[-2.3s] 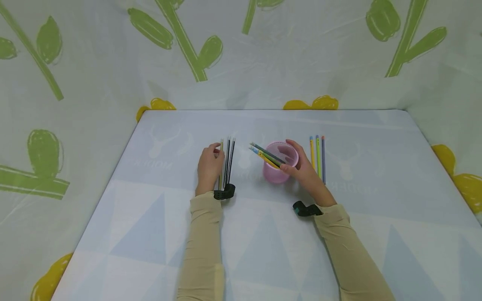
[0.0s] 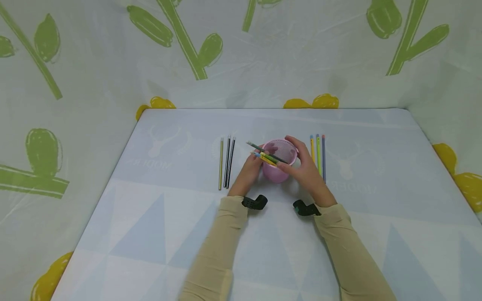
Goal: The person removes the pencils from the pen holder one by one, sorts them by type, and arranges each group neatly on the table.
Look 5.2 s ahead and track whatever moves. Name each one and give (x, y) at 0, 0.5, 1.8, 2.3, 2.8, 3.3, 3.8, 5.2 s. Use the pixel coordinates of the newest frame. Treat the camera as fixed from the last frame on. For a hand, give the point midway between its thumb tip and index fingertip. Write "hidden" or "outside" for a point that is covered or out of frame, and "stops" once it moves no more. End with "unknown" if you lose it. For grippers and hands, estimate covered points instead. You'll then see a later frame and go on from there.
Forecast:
green mechanical pencil with yellow cap: (273, 159) (273, 159) (286, 155) (293, 153) (300, 151) stops
right hand: (281, 151) (270, 160) (281, 155) (290, 150) (301, 142) stops

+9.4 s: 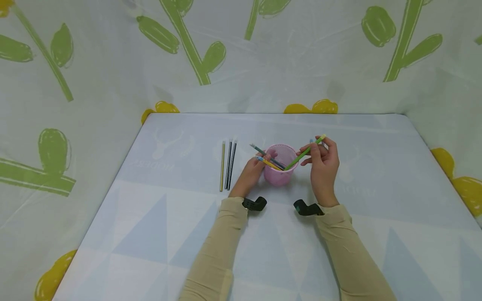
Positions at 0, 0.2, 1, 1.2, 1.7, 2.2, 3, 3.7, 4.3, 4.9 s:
green mechanical pencil with yellow cap: (304, 153) (307, 152) (307, 152) (307, 151) (307, 151) (312, 150) (310, 148) (308, 148) (317, 145) (340, 147)
right hand: (314, 141) (317, 140) (320, 137) (319, 138) (318, 137) (326, 135) (323, 135) (318, 135) (331, 133) (348, 137)

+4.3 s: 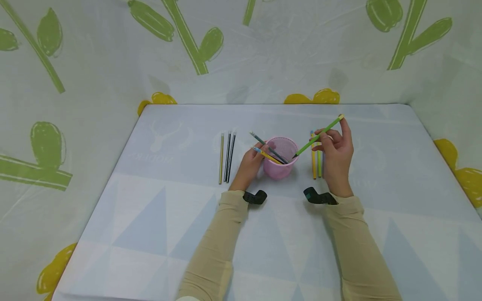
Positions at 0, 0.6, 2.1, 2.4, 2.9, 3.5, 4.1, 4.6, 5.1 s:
green mechanical pencil with yellow cap: (318, 137) (341, 139) (328, 155) stops
right hand: (332, 124) (349, 129) (338, 142) (338, 138) (319, 137) (298, 146) (295, 148) stops

